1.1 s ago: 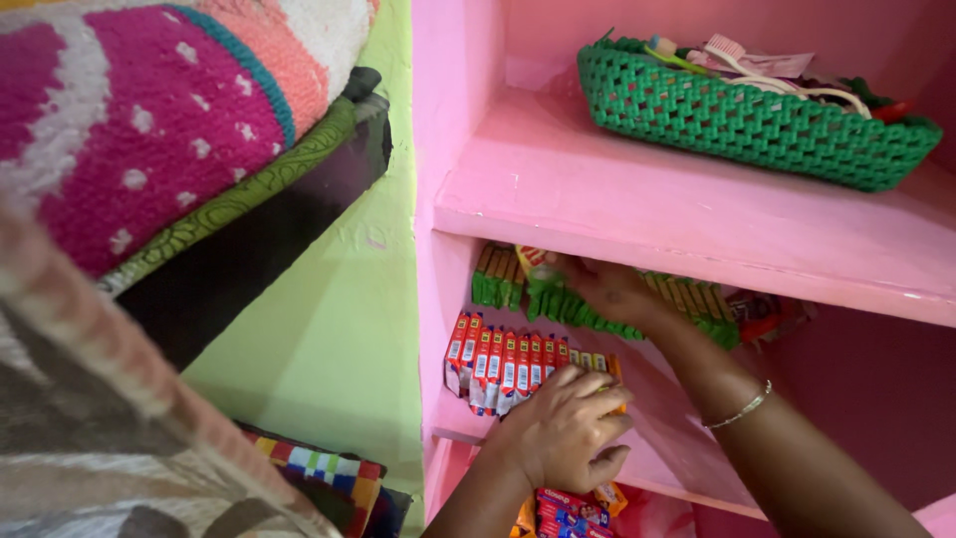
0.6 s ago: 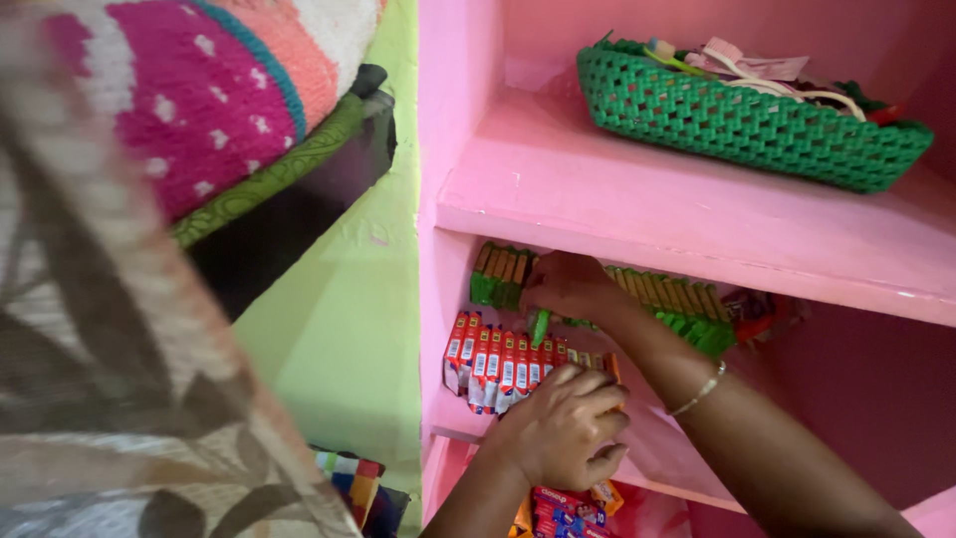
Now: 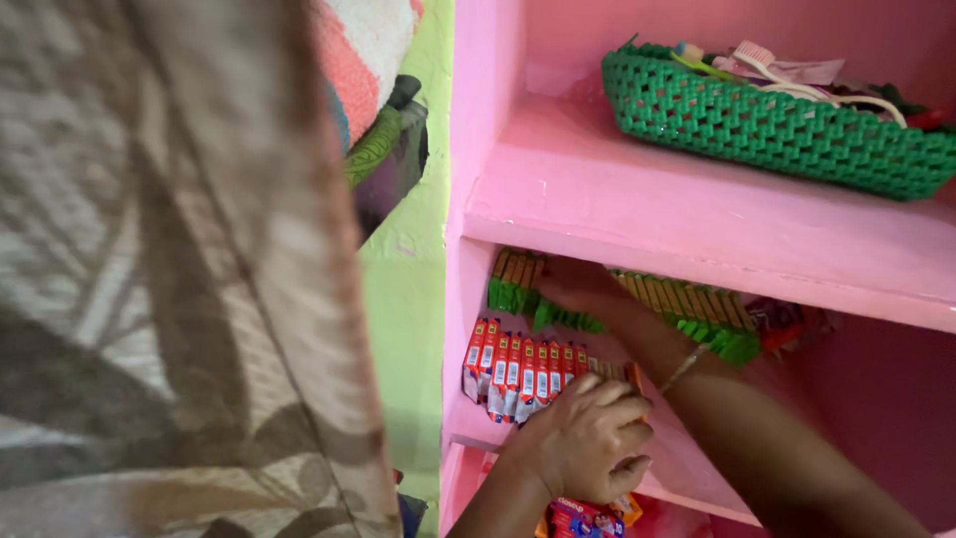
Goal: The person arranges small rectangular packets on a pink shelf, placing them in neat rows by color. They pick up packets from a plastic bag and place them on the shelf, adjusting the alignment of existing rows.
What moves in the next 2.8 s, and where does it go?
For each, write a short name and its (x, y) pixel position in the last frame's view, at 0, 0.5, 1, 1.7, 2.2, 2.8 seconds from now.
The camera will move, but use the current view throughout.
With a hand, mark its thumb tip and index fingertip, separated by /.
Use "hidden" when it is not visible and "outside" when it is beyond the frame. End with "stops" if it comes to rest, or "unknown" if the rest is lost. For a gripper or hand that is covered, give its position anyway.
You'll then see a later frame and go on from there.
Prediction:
right hand: (531, 283)/(534, 275) (542, 317)/(551, 276) (555, 321)/(565, 268) (596, 334)/(597, 281) (584, 307)/(586, 276) (540, 301)/(528, 287)

